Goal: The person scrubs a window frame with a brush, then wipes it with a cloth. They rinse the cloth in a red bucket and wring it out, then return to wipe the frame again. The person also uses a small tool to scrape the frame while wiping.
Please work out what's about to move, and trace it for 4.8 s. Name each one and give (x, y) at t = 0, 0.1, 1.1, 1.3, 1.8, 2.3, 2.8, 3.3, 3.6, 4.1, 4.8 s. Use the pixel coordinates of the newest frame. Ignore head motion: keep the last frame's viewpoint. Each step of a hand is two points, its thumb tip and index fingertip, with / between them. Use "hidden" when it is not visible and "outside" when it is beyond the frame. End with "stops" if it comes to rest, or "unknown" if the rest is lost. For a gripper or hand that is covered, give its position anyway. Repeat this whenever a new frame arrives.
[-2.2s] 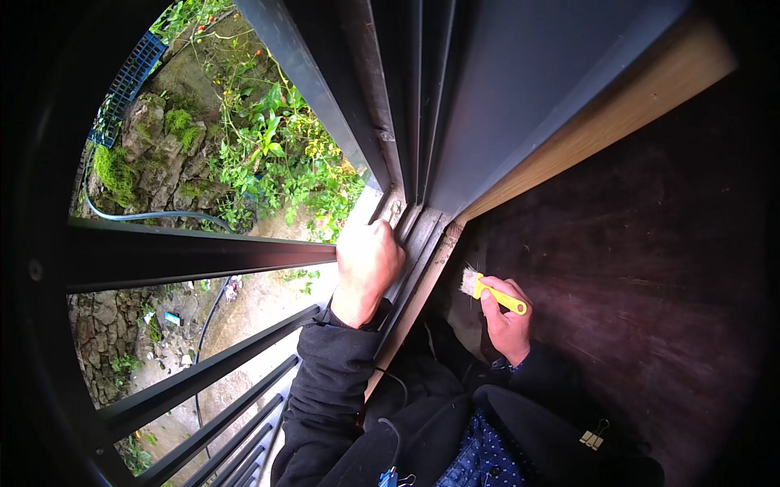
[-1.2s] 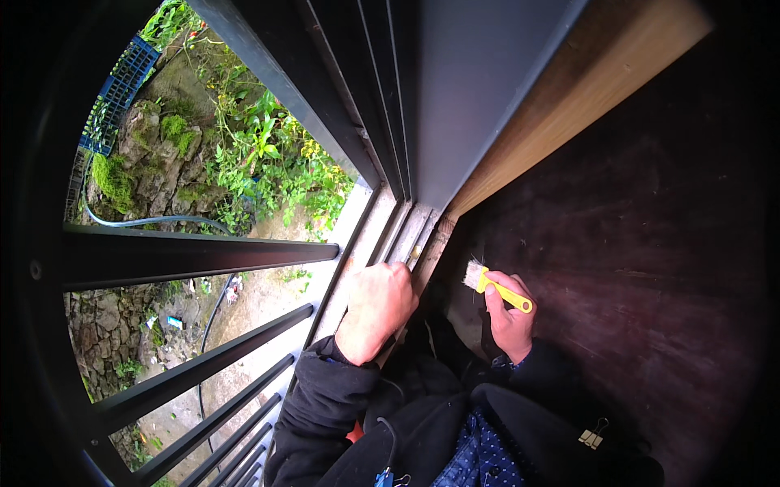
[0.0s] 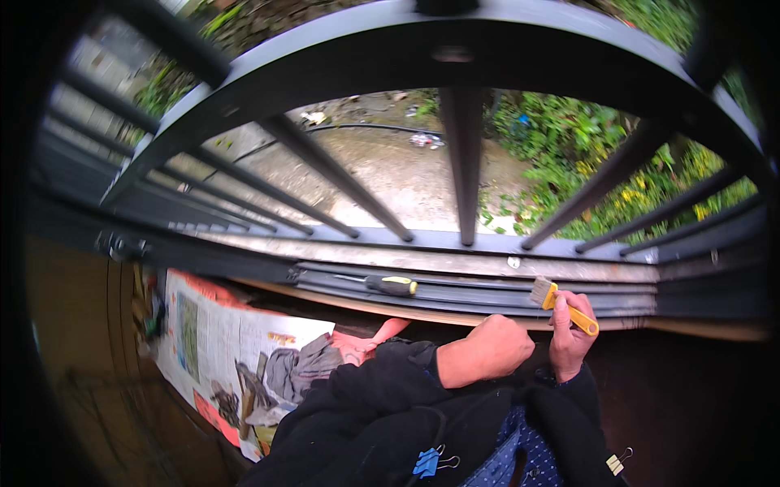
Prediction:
yellow-handled paintbrush: (562, 306) (549, 301) (408, 274) (350, 368) (339, 407) (303, 379) (305, 395) (305, 395) (305, 395) hidden hidden
black and yellow screwdriver: (384, 285) (384, 285) (379, 283) (326, 377) (326, 416) (331, 429) (335, 427) (326, 375) (350, 354) (461, 270) (405, 300)
gray cloth with red stripes: (301, 368) (301, 368) (301, 368) (301, 368) (303, 369) (154, 406) (159, 423) (143, 393) (246, 342) (364, 286) (363, 274)
left hand: (509, 357)/(508, 350) (496, 352)/(495, 346) (251, 400)/(256, 404) (253, 402)/(251, 401) (308, 389)/(288, 372) (163, 431)/(149, 420) (149, 461)/(136, 446) (142, 455)/(124, 432) (203, 395)/(188, 355) (316, 289)/(296, 280) (332, 283)/(323, 274)
right hand: (559, 301)/(555, 298) (546, 295)/(542, 295) (400, 286)/(397, 270) (350, 380)/(334, 364) (346, 410)/(324, 400) (309, 384)/(303, 365) (357, 434)/(343, 423) (334, 391)/(327, 388) (329, 321)/(319, 315) (447, 284)/(451, 261) (411, 311)/(394, 284)

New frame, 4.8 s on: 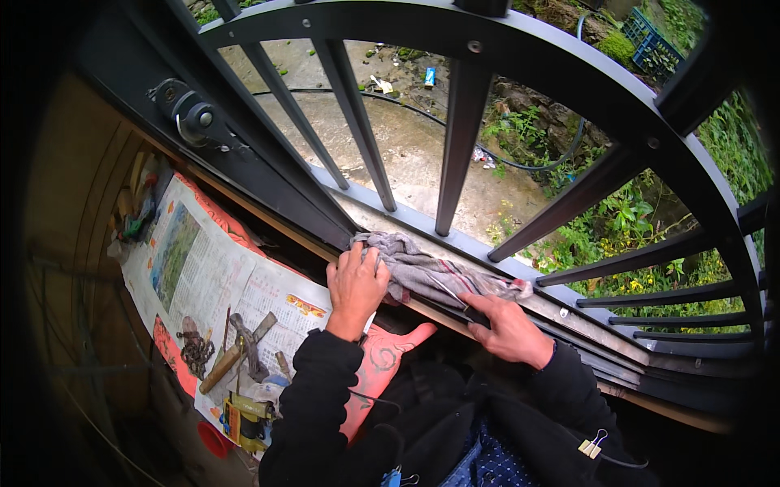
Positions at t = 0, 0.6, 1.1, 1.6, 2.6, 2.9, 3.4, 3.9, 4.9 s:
black and yellow screwdriver: (477, 315) (396, 259) (412, 274) (404, 274) (469, 288) (445, 281) (398, 269) (398, 263) (448, 314)
gray cloth with red stripes: (433, 273) (381, 253) (398, 259) (410, 256) (408, 268) (406, 273) (419, 270) (426, 267) (356, 425)
left hand: (385, 267)/(378, 253) (380, 278)/(369, 251) (376, 283)/(361, 256) (383, 273)/(367, 250) (369, 283)/(368, 254) (406, 317)/(418, 311) (364, 284)/(358, 264) (389, 273)/(371, 251) (314, 450)/(320, 431)
right hand: (474, 326)/(463, 294) (400, 274)/(402, 267) (408, 280)/(405, 262) (400, 283)/(397, 269) (473, 302)/(475, 285) (444, 292)/(446, 277) (404, 280)/(399, 269) (405, 279)/(402, 264) (461, 320)/(456, 302)

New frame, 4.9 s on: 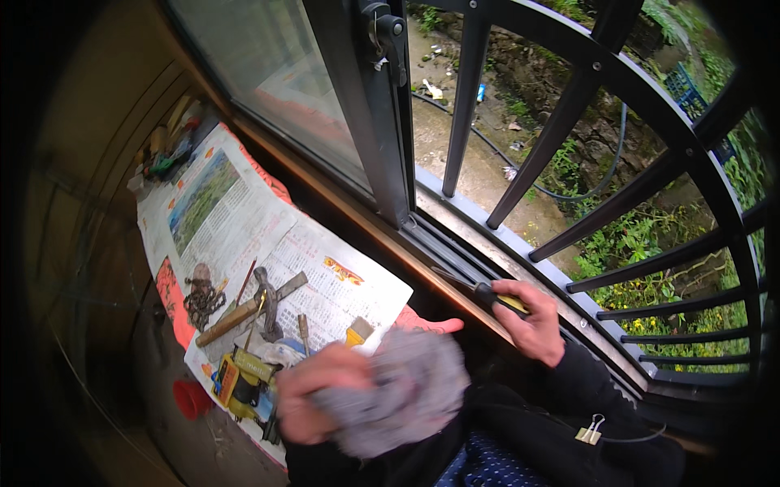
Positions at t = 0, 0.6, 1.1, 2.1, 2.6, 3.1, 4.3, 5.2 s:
black and yellow screwdriver: (494, 297) (511, 278) (503, 269) (486, 258) (448, 248) (466, 264) (496, 276) (459, 250)
gray cloth with red stripes: (400, 390) (375, 370) (320, 365) (308, 333) (317, 329) (317, 331) (306, 332) (306, 332)
left hand: (352, 411)/(364, 390) (324, 390)/(332, 365) (252, 413)/(240, 373) (283, 330)/(275, 316) (310, 323)/(299, 307) (311, 322)/(301, 306) (428, 240)/(404, 247) (467, 368)/(456, 370)
right hand: (502, 306)/(500, 288) (517, 283)/(511, 273) (513, 274)/(506, 266) (490, 266)/(486, 258) (456, 254)/(450, 248) (472, 273)/(467, 264) (498, 281)/(500, 271) (460, 255)/(465, 239)

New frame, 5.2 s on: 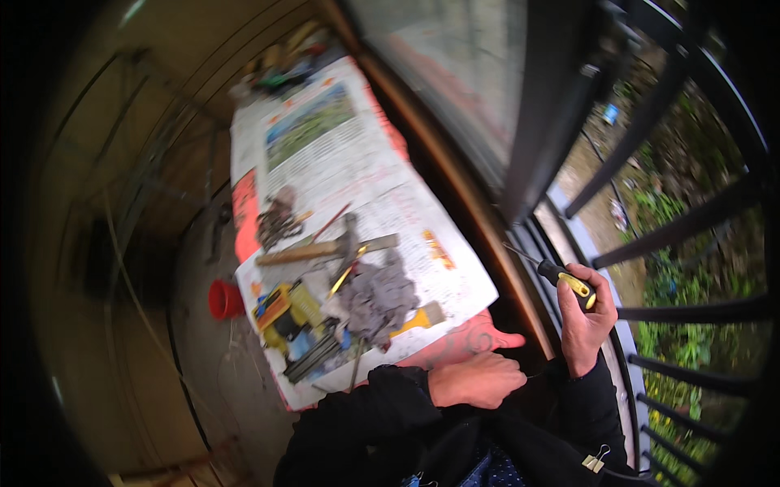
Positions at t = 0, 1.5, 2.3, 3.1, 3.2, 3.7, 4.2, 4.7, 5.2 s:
black and yellow screwdriver: (561, 279) hidden hidden (414, 284) stops
gray cloth with red stripes: (377, 300) (364, 302) (273, 351) (284, 377) (282, 378) (263, 388) (277, 385) (277, 386) (286, 386)
gray stone block: hidden hidden (349, 407) (349, 407) (349, 407) (349, 407) (384, 386) (362, 393) (292, 362)
left hand: (510, 392)/(499, 388) (360, 390)/(350, 379) (365, 409)/(366, 403) (350, 408)/(356, 406) (342, 419)/(349, 416) (338, 408)/(343, 409) (375, 380)/(374, 385) (353, 383)/(355, 386) (297, 356)/(287, 355)
right hand: (561, 285)/(571, 271) (406, 269)/(417, 252) (296, 332)/(297, 291) (317, 383)/(308, 362) (316, 384)/(306, 364) (300, 386)/(283, 372) (308, 390)/(297, 370) (305, 378)/(294, 376) (313, 381)/(303, 377)

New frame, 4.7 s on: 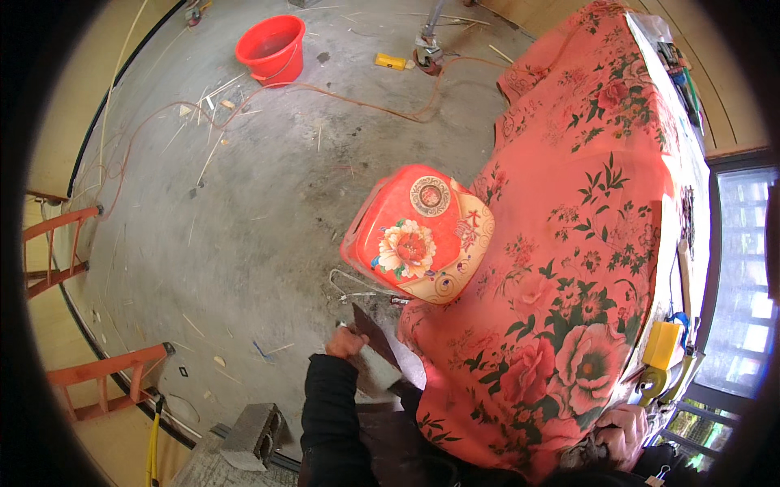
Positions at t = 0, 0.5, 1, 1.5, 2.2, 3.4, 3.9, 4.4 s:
gray cloth with red stripes: (585, 454) (586, 455) (576, 453) (599, 432) outside (113, 144) (164, 51) (229, 16)
gray stone block: (374, 362) (317, 244) (311, 249) (306, 254) (306, 254) hidden hidden hidden
left hand: (367, 337)/(355, 333) (324, 237)/(305, 217) (335, 266)/(320, 237) (368, 333)/(356, 312) (363, 358)/(361, 343) (115, 179)/(124, 158) (145, 65)/(158, 54) (206, 32)/(216, 27)
right hand: (589, 437)/(604, 439) (590, 443)/(605, 441) (579, 445)/(596, 438) (557, 454)/(577, 434) unknown

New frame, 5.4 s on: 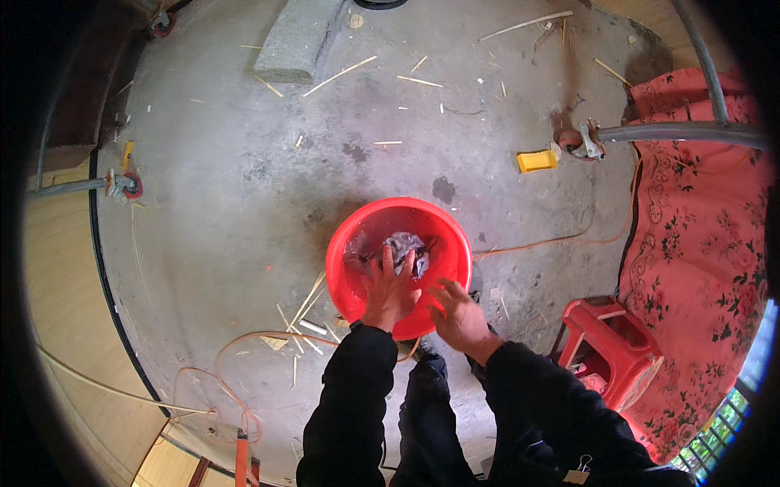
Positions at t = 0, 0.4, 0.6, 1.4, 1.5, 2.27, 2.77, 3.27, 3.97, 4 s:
gray cloth with red stripes: (400, 253) (400, 273) (422, 285) (412, 271) (414, 268) (411, 271) (408, 265) (414, 261) (421, 261) (415, 258)
left hand: (416, 292)/(409, 252) (419, 287)/(418, 277) (419, 287)/(420, 289) (410, 268)/(399, 274) (404, 260)/(398, 269) (412, 264)/(411, 261) (406, 253)/(399, 262) (406, 252)/(391, 242) (416, 250)/(412, 262) (411, 248)/(408, 260)
right hand: (434, 309)/(430, 292) (438, 313)/(436, 301) (427, 297)/(427, 290) (412, 255)/(405, 254) (412, 256)/(406, 254) (411, 247)/(394, 253) (410, 253)/(398, 253) (415, 252)/(422, 241) (422, 254)/(411, 253) (423, 253)/(412, 252)

